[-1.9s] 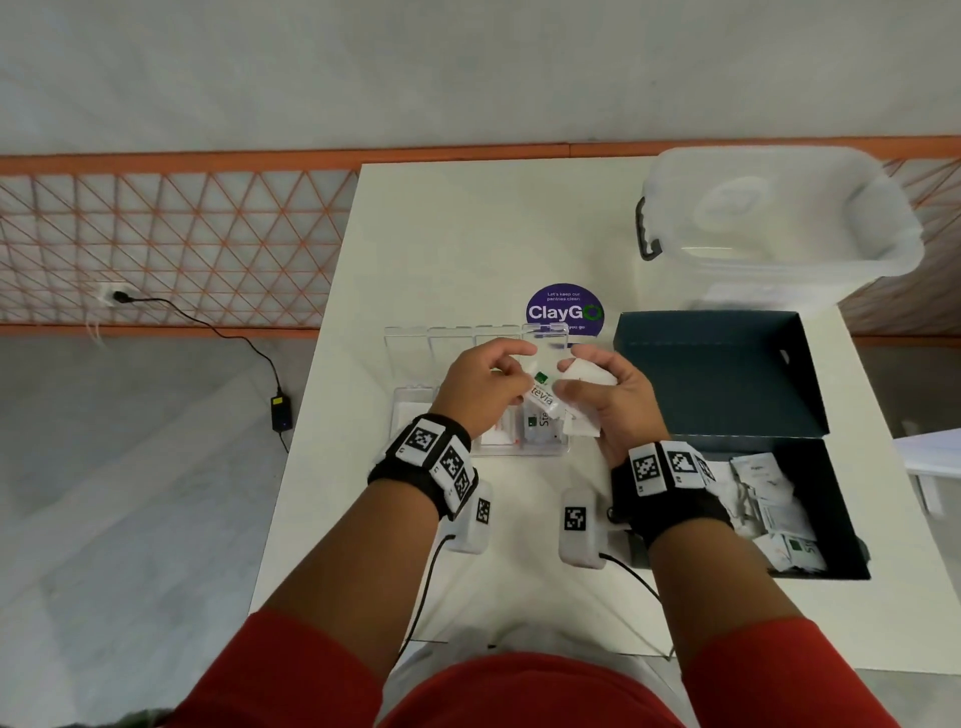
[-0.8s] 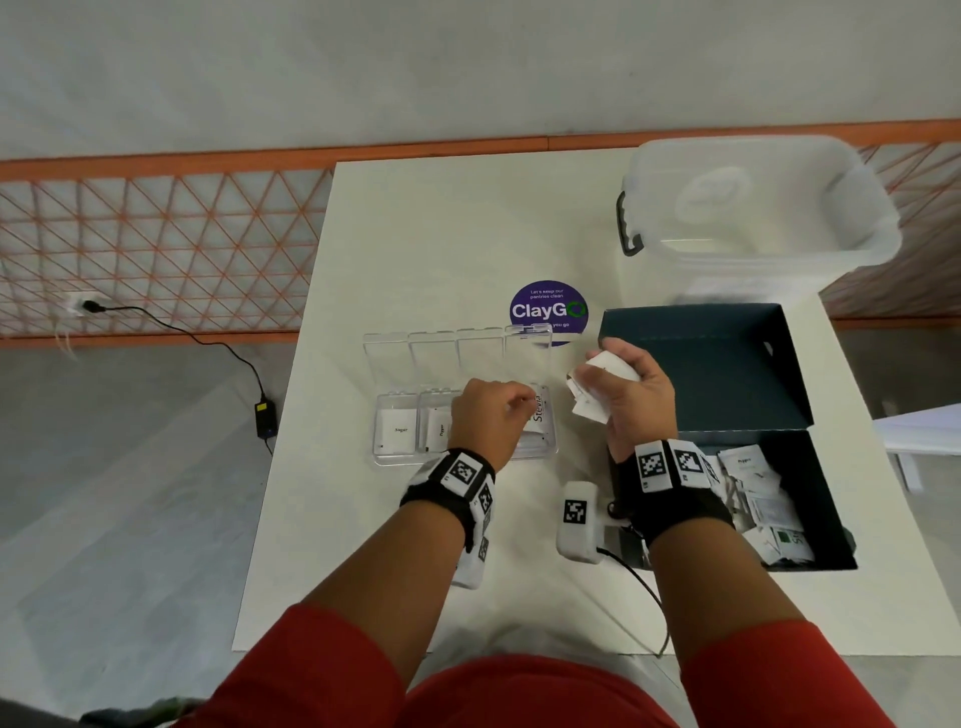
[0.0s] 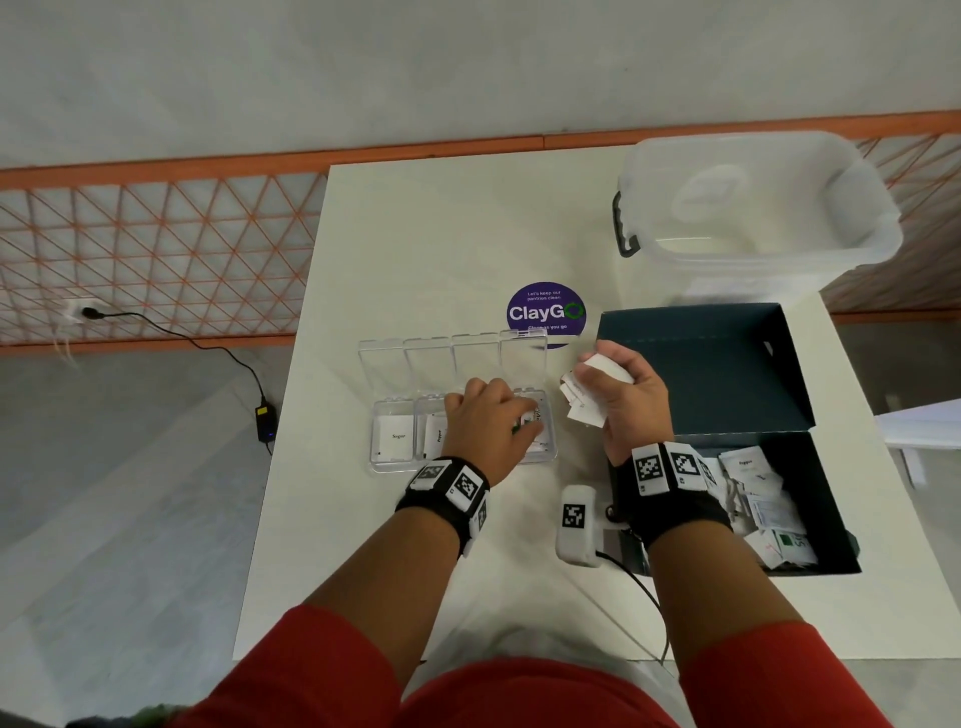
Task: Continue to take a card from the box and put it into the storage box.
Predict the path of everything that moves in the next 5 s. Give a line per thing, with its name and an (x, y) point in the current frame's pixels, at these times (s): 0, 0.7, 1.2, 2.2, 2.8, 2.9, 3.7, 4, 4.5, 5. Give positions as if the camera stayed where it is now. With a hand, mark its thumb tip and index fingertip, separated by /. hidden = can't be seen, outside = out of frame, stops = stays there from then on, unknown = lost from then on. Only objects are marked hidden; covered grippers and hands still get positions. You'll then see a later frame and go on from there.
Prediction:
small stack of white packets: (592, 389) (588, 397) (573, 396) (524, 404) (492, 403) (495, 406) (485, 406) (475, 430) (486, 409) (519, 390)
white sugar packet: hidden hidden hidden (473, 377) (398, 434) (399, 435) hidden hidden (392, 437) (392, 437)
white packet with black print: hidden hidden hidden hidden hidden hidden (456, 393) (462, 396) (434, 389) (442, 429)
left hand: (539, 418)/(535, 406) (522, 419)/(527, 404) (499, 395)/(506, 388) (465, 373)/(462, 363) (392, 426)/(396, 411) (393, 429)/(394, 421) (467, 406)/(462, 373) (451, 379)/(433, 351) (424, 387)/(415, 368) (441, 420)/(445, 410)
right hand: (573, 372)/(590, 347) (568, 379)/(584, 355) (577, 381)/(571, 357) (504, 397)/(515, 356) (482, 393)/(485, 362) (495, 396)/(488, 365) (473, 406)/(473, 366) (465, 429)/(459, 396) (476, 404)/(476, 381) (505, 376)/(506, 356)

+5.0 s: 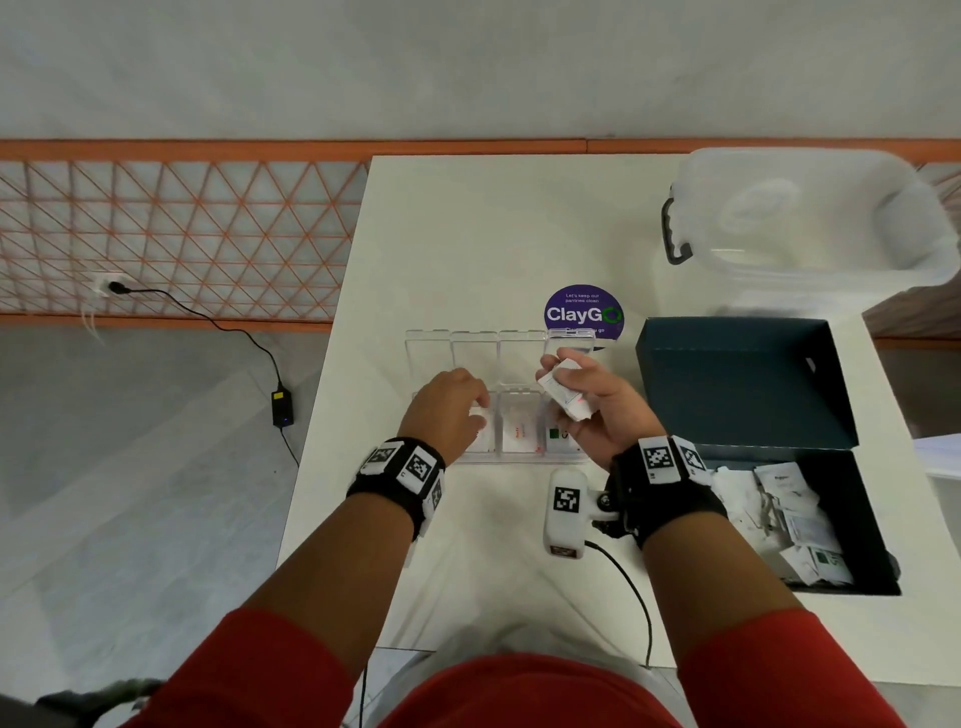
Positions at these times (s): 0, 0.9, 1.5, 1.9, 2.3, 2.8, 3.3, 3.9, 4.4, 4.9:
small stack of white packets: (566, 389) (557, 403) (634, 404) (630, 401) (620, 396) (570, 398) (543, 425) (583, 413) (574, 397) (557, 391)
white and green Stevia packet: hidden (519, 373) (573, 401) (567, 426) (568, 424) (562, 434) (562, 434) (562, 434) (562, 434) hidden
white packet with red print: hidden hidden hidden hidden hidden hidden (509, 399) (511, 411) (520, 432) (520, 432)
left hand: (481, 414)/(484, 405) (506, 377)/(507, 371) (568, 401)/(571, 396) (568, 420)/(568, 406) (556, 413)/(569, 397) (571, 397)/(558, 365) (499, 383)/(506, 354) (498, 398)/(511, 387) (529, 380)/(532, 371) (540, 387)/(544, 357)
right hand: (553, 374)/(555, 354) (550, 395)/(544, 359) (632, 394)/(629, 365) (625, 390)/(624, 361) (616, 384)/(612, 355) (558, 383)/(556, 357) (527, 404)/(525, 379) (593, 395)/(576, 395) (568, 392)/(563, 369) (551, 378)/(538, 345)

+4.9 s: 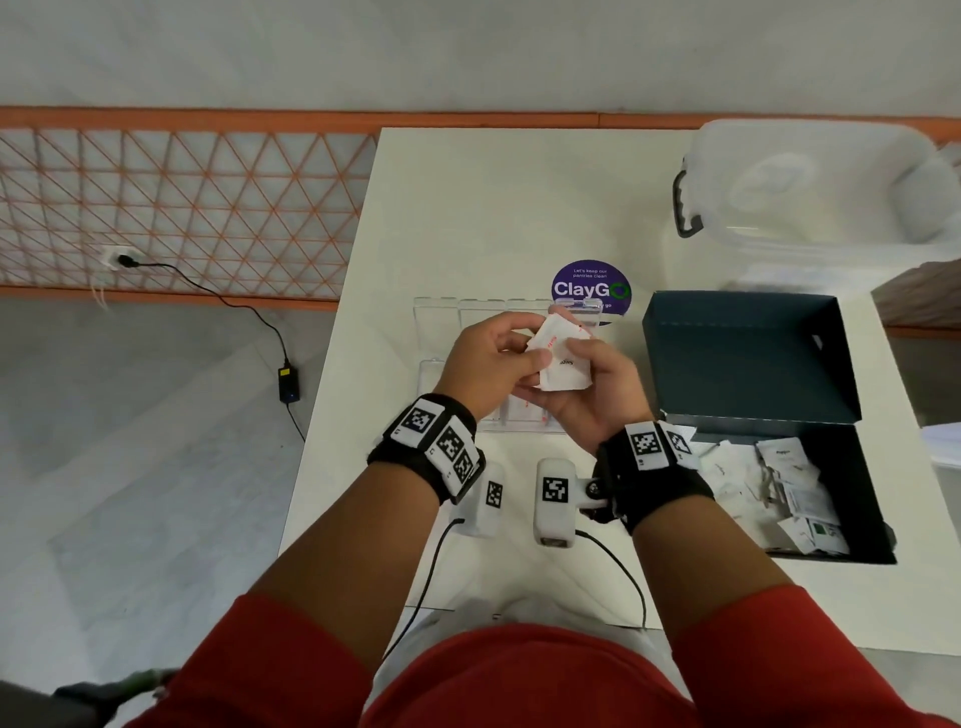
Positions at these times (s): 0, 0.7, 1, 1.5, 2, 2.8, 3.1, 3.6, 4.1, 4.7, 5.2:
small stack of white packets: (563, 357) (575, 366) (564, 390) (586, 385) (575, 380) (542, 360) (533, 379) (519, 376) (514, 375) (494, 373) (514, 373)
white packet with red print: (553, 341) (536, 345) (526, 357) (526, 397) stops
white sugar packet: hidden hidden hidden hidden hidden (521, 350) (497, 350) (447, 359) (438, 389) stops
white and green Stevia packet: hidden hidden hidden hidden hidden hidden (531, 387) (520, 385) (516, 383) (497, 377) (492, 373)
left hand: (547, 353)/(551, 323) (518, 355)/(524, 347) (511, 339)/(519, 329) (519, 374)/(526, 366) (533, 358)/(538, 352) (518, 360)/(513, 351) (494, 343)/(509, 303) (436, 347)/(434, 332) (433, 381)/(436, 367) (419, 393)/(429, 387) (489, 363)/(485, 352)
right hand: (558, 345)/(546, 312) (545, 360)/(550, 351) (544, 387)/(544, 378) (582, 374)/(566, 359) (564, 369)/(556, 354) (531, 362)/(530, 342) (512, 360)/(516, 364) (500, 371)/(502, 362) (499, 369)/(497, 358) (496, 368)/(475, 353) (496, 366)/(497, 350)

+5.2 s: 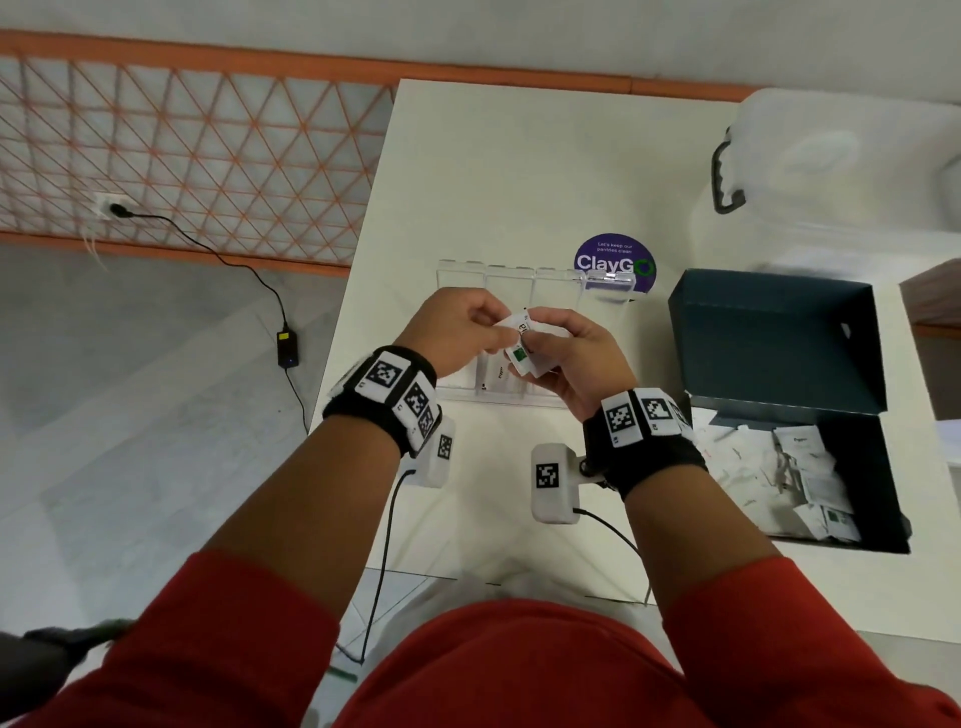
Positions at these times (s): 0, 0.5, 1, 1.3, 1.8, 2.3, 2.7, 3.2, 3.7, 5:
small stack of white packets: (541, 345) (586, 329) (688, 342) (691, 343) (662, 336) (634, 340) (576, 340) (599, 344) (588, 334) hidden
white and green Stevia packet: (521, 344) (531, 306) (600, 359) (599, 371) stops
white packet with red print: hidden hidden hidden hidden hidden hidden (557, 332) (544, 343) (554, 375) hidden
left hand: (516, 333)/(513, 322) (525, 302)/(532, 275) (598, 350)/(600, 339) (602, 364)/(602, 353) (609, 376)/(604, 353) (587, 312)/(578, 308) (550, 315)/(555, 300) (533, 327)/(538, 318) (552, 359)/(552, 353) (545, 359)/(549, 353)
right hand: (523, 337)/(524, 320) (561, 338)/(571, 318) (670, 327)/(689, 311) (673, 326)/(690, 312) (657, 326)/(656, 306) (632, 331)/(625, 314) (564, 345)/(568, 329) (604, 347)/(592, 326) (596, 348)/(592, 324) (646, 337)/(639, 338)

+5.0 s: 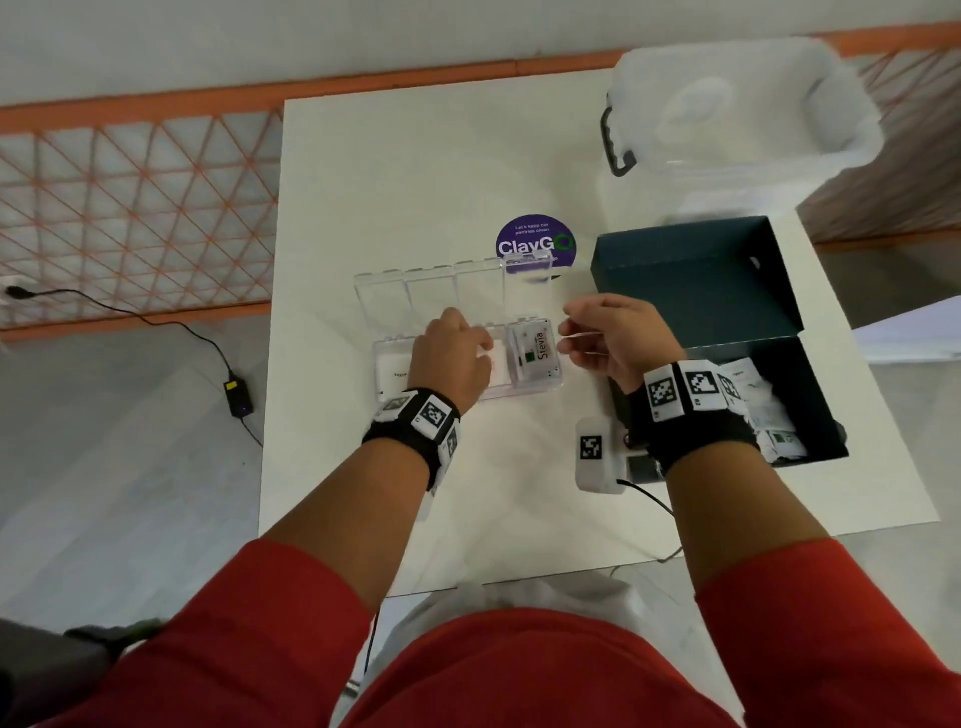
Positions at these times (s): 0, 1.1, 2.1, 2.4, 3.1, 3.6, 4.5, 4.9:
left hand: (483, 353)/(486, 346) (680, 466)/(650, 349) (677, 464)/(645, 356) (677, 465)/(646, 360) stops
right hand: (571, 311)/(564, 313) (660, 410)/(638, 390) (688, 443)/(683, 439) (689, 455)/(672, 457) (719, 431)/(679, 423) (718, 452)/(670, 462) (740, 422)/(726, 416) (755, 419)/(727, 422)

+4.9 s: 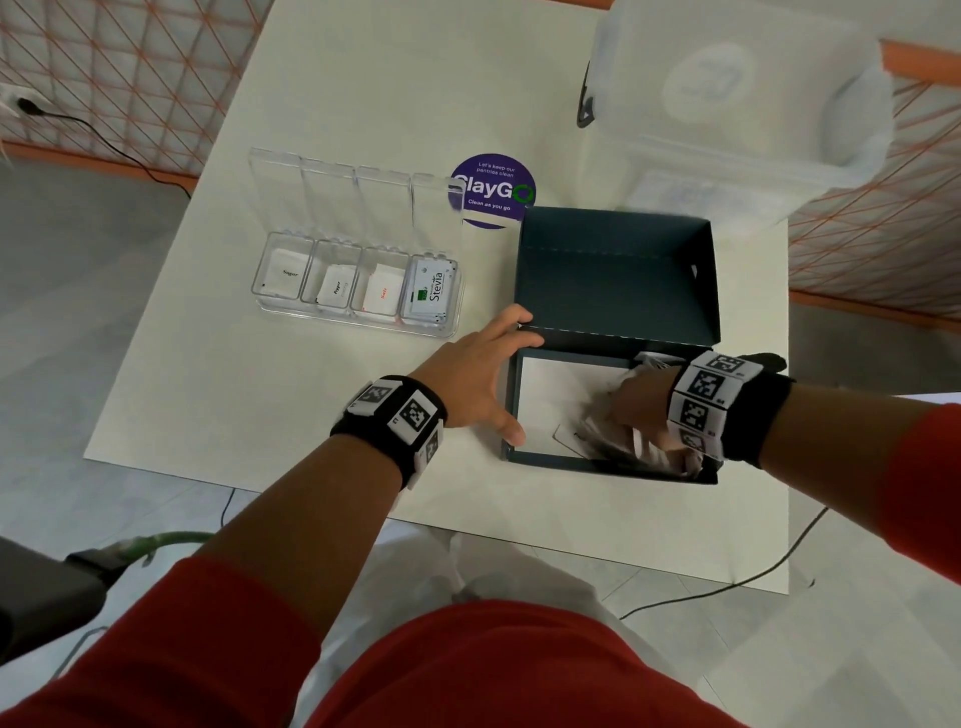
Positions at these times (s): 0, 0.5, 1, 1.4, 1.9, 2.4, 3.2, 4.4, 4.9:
thick bunch of white packets: hidden (634, 439) (617, 433) (567, 347) (445, 285) (330, 236) (345, 256) (378, 250) (364, 244)
left hand: (524, 444)/(540, 340) (524, 444)/(540, 339) (523, 445)/(542, 340) (560, 413)/(538, 270) (468, 320)/(432, 242) (357, 265)/(337, 187) (293, 229)/(297, 197) (323, 222)/(319, 194) (300, 227)/(334, 197)
right hand: (644, 433)/(621, 429) (654, 453)/(632, 446) (614, 429)/(622, 433) (556, 361)/(550, 347) (409, 296)/(404, 280) (314, 215)/(305, 209) (341, 260)/(340, 210) (360, 247)/(370, 201) (355, 246)/(357, 200)

